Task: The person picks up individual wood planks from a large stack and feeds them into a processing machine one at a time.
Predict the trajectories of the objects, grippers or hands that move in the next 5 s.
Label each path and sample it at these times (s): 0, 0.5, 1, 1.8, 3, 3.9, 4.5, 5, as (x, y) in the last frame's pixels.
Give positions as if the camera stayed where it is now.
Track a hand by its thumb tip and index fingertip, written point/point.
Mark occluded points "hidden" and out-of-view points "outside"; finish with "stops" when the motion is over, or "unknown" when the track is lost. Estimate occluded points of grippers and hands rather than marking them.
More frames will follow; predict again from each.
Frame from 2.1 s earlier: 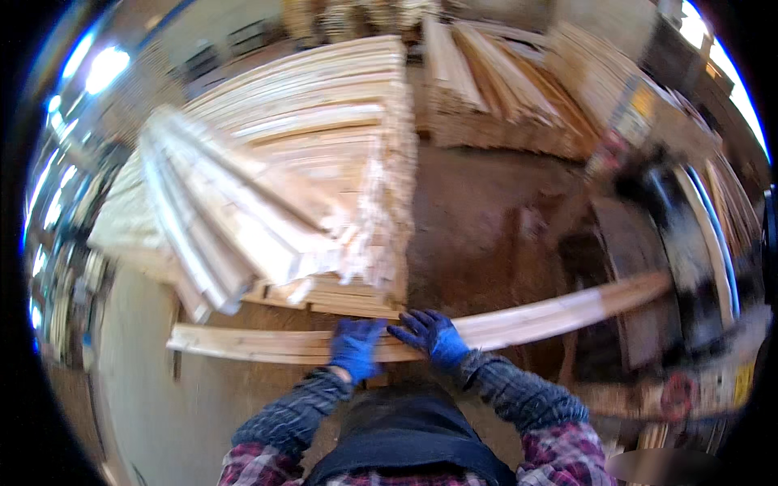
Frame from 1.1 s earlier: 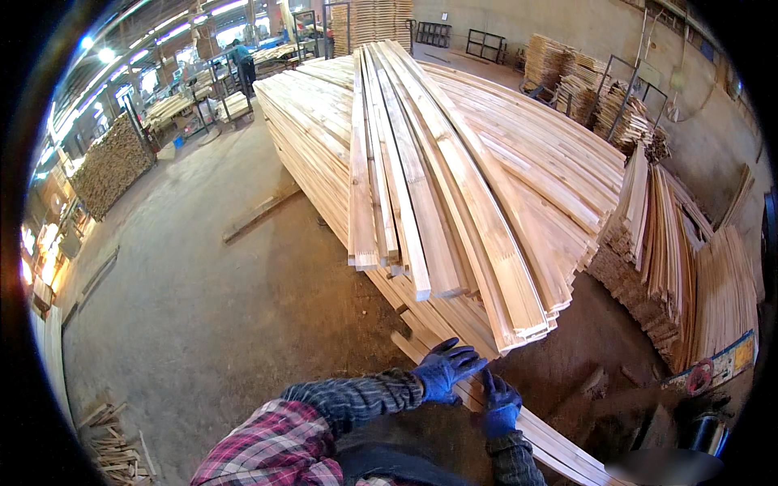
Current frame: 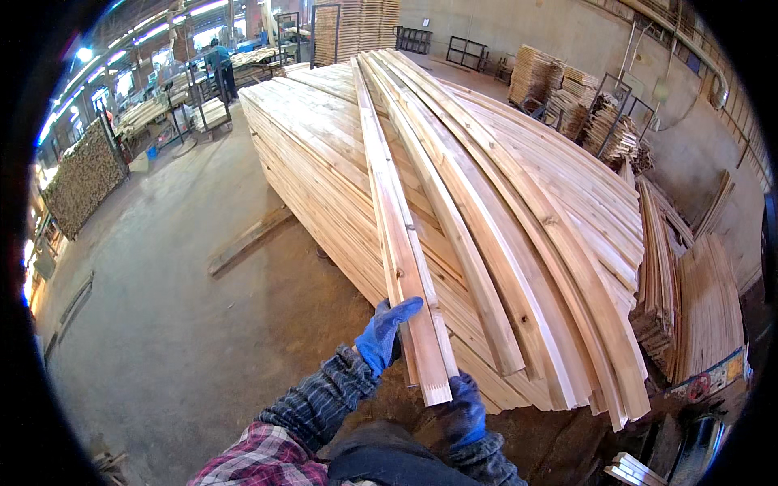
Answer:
bundle of pale wood planks: (395, 225) (388, 223) (391, 231) (394, 232) (390, 221) (420, 245) (473, 382) (562, 472)
left hand: (419, 302)/(422, 294) (408, 294)/(412, 298) (425, 307)/(402, 299) (429, 300)/(434, 302) (384, 268)/(428, 272) (403, 313)/(422, 281) (387, 232)/(417, 210) (400, 361)/(446, 326)
right hand: (461, 378)/(451, 367) (447, 350)/(456, 327) (446, 359)/(454, 328) (517, 358)/(488, 353) (425, 335)/(449, 307) (462, 452)/(486, 406) outside outside/(608, 478)

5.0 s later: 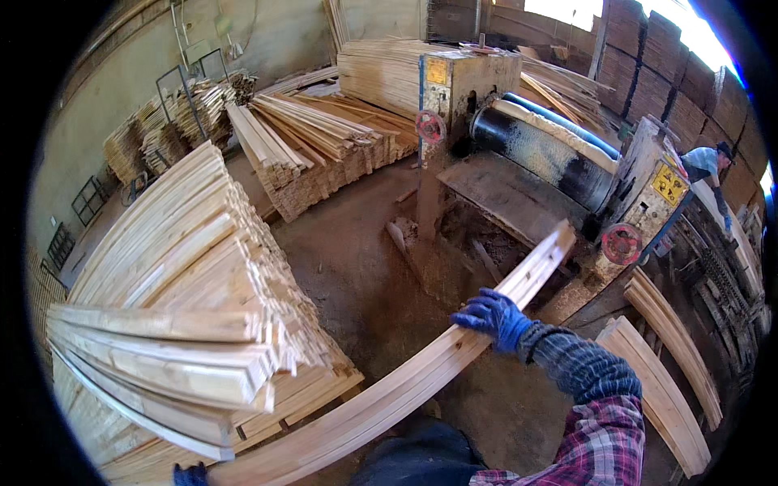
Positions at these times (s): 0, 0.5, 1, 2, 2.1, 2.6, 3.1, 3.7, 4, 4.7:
bundle of pale wood planks: (395, 395) (460, 304) (441, 306) (319, 410) (322, 408) (358, 362) (454, 261) (479, 250) (445, 267) hidden
bundle of pale wood planks: hidden hidden hidden (149, 411) (149, 411) (149, 411) (149, 411) (149, 411) (128, 431) (117, 445)
left hand: outside/(198, 462) (402, 412)/(370, 378) (377, 429)/(342, 394) (321, 446)/(284, 412) (308, 452)/(273, 421) (362, 396)/(339, 361) (389, 364)/(366, 340) (286, 450)/(282, 441) (184, 442)/(201, 423) (177, 444)/(185, 434)
right hand: (480, 327)/(453, 316) (450, 324)/(425, 313) (473, 308)/(440, 294) (427, 334)/(398, 326) (439, 319)/(410, 309) (374, 370)/(349, 368) (395, 364)/(362, 330) (463, 278)/(459, 257) (343, 425)/(323, 389) (271, 440)/(272, 439)

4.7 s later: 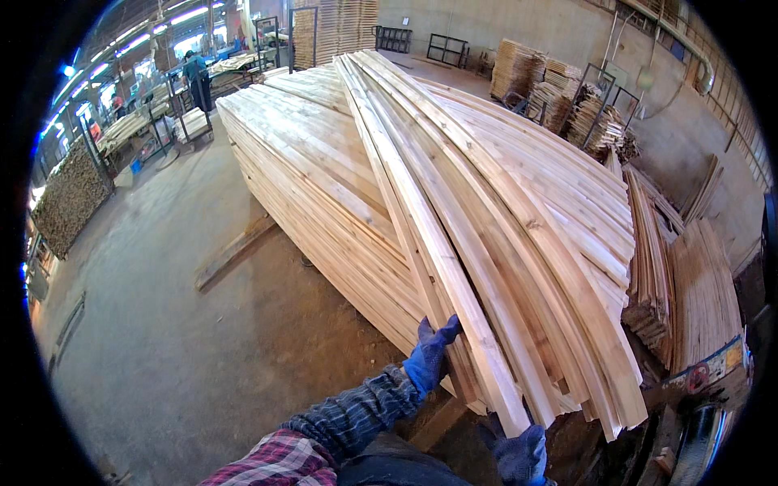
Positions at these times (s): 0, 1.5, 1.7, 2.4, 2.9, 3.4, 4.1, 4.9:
bundle of pale wood planks: (419, 231) (382, 251) (375, 260) (404, 294) (414, 290) (356, 267) (349, 251) (345, 269)
left hand: (452, 315)/(453, 313) (372, 311)/(392, 314) (369, 309)/(377, 306) (374, 312)/(382, 309) (406, 320)/(409, 320) (372, 335)/(381, 333) (379, 321)/(395, 321) (374, 317)/(387, 317)
right hand: (527, 426)/(516, 420) (418, 429)/(432, 394) (411, 424)/(428, 390) (437, 423)/(441, 397) (447, 406)/(461, 381) (421, 412)/(434, 391) (432, 411)/(446, 394) (419, 415)/(433, 396)

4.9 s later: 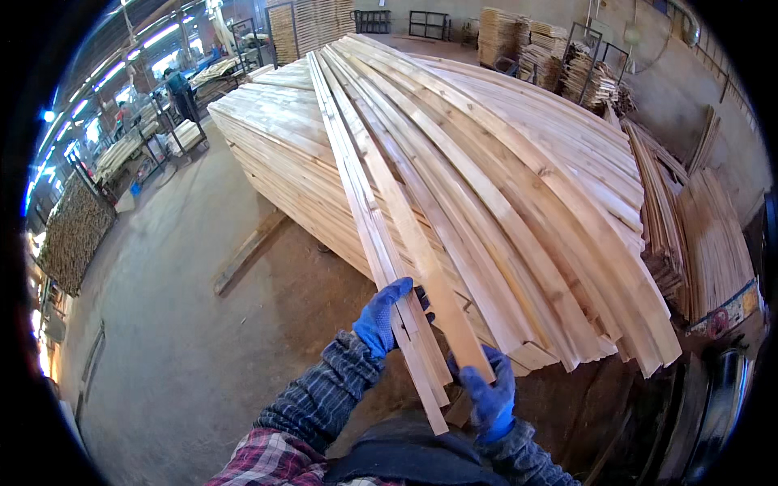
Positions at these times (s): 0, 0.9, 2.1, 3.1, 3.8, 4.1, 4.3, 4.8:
bundle of pale wood planks: (379, 225) (357, 241) (482, 285) (660, 429) (661, 425) (657, 414) (643, 410) (623, 411)
left hand: (406, 279)/(416, 279) (362, 239)/(404, 241) (376, 228)/(420, 206) (511, 424)/(535, 385) (602, 440)/(623, 404) (527, 422)/(542, 376) (538, 416)/(565, 381) (548, 411)/(574, 374)
right hand: (465, 369)/(475, 349) (422, 348)/(449, 306) outside/(546, 466) (646, 435)/(659, 413) (639, 428)/(643, 410) (657, 423)/(665, 406) (649, 420)/(655, 402) (615, 419)/(621, 396)

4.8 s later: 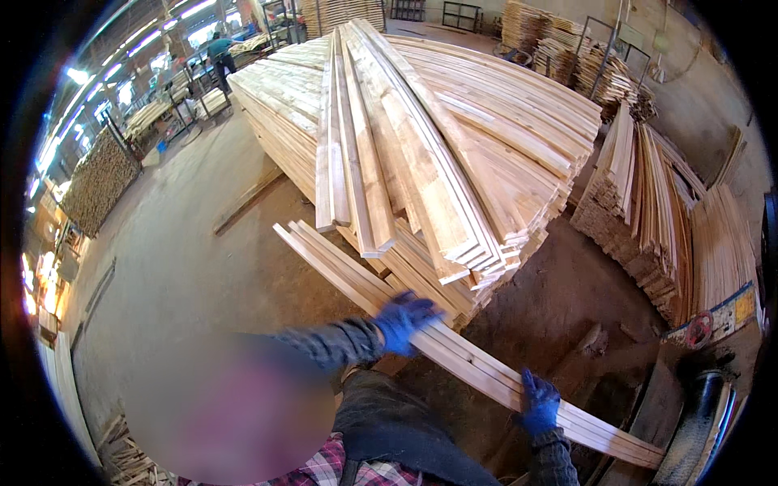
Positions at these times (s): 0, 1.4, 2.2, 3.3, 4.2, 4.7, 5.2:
bundle of pale wood planks: (456, 352) (291, 182) (291, 182) hidden hidden hidden hidden
bundle of pale wood planks: (350, 158) (325, 129) (309, 137) (305, 127) (325, 155) (322, 161) (325, 163)
left hand: (416, 351)/(445, 312) (330, 180)/(350, 189) (315, 187)/(332, 193) (300, 176)/(319, 184) (348, 281)/(369, 299) (336, 310)/(352, 326) (294, 237)/(309, 233)
right hand: (518, 402)/(526, 371) (379, 249)/(390, 247) (339, 225)/(355, 221) (339, 218)/(330, 231) (306, 187)/(351, 161) (309, 194)/(355, 170) (314, 247)/(341, 206)

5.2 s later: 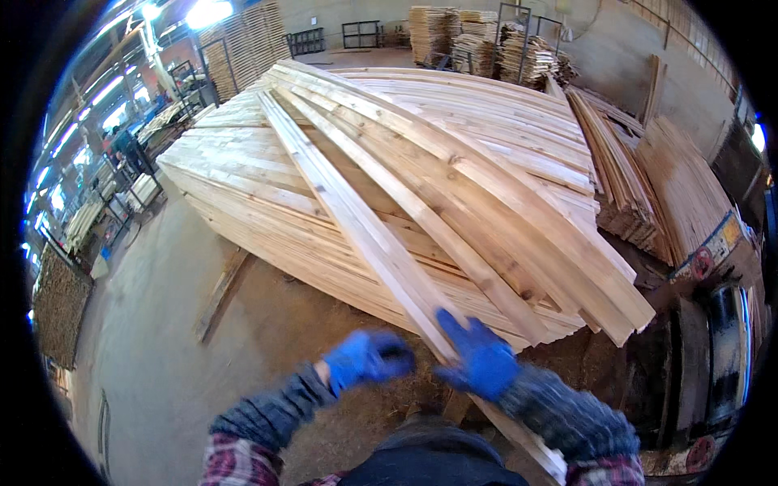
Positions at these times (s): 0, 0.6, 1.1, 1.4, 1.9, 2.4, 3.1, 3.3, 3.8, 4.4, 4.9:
bundle of pale wood planks: (395, 267) (423, 268) (577, 379) (630, 382) (636, 381) (618, 362) (585, 369) (584, 371) (629, 372) (693, 341) (693, 341)
bundle of pale wood planks: hidden hidden hidden hidden hidden hidden (467, 217) (467, 217) (467, 217) (467, 217) (488, 212)
left hand: (407, 371)/(413, 356) (335, 227)/(370, 204) (342, 320)/(359, 278) (449, 384)/(462, 347) (568, 407)/(576, 372) (459, 381)/(471, 340) (484, 381)/(501, 340) (461, 380)/(473, 341) (552, 388)/(554, 350) (455, 258)/(419, 238) (461, 181)/(466, 178)
right hand: (437, 371)/(443, 312) (570, 465)/(584, 429) (615, 429)/(623, 394) (637, 395)/(646, 371) (596, 391)/(594, 369) (642, 378)/(645, 357) (602, 387)/(600, 362) (616, 386)/(616, 360) (566, 383)/(562, 359) (640, 338)/(647, 302) (628, 311)/(623, 300)

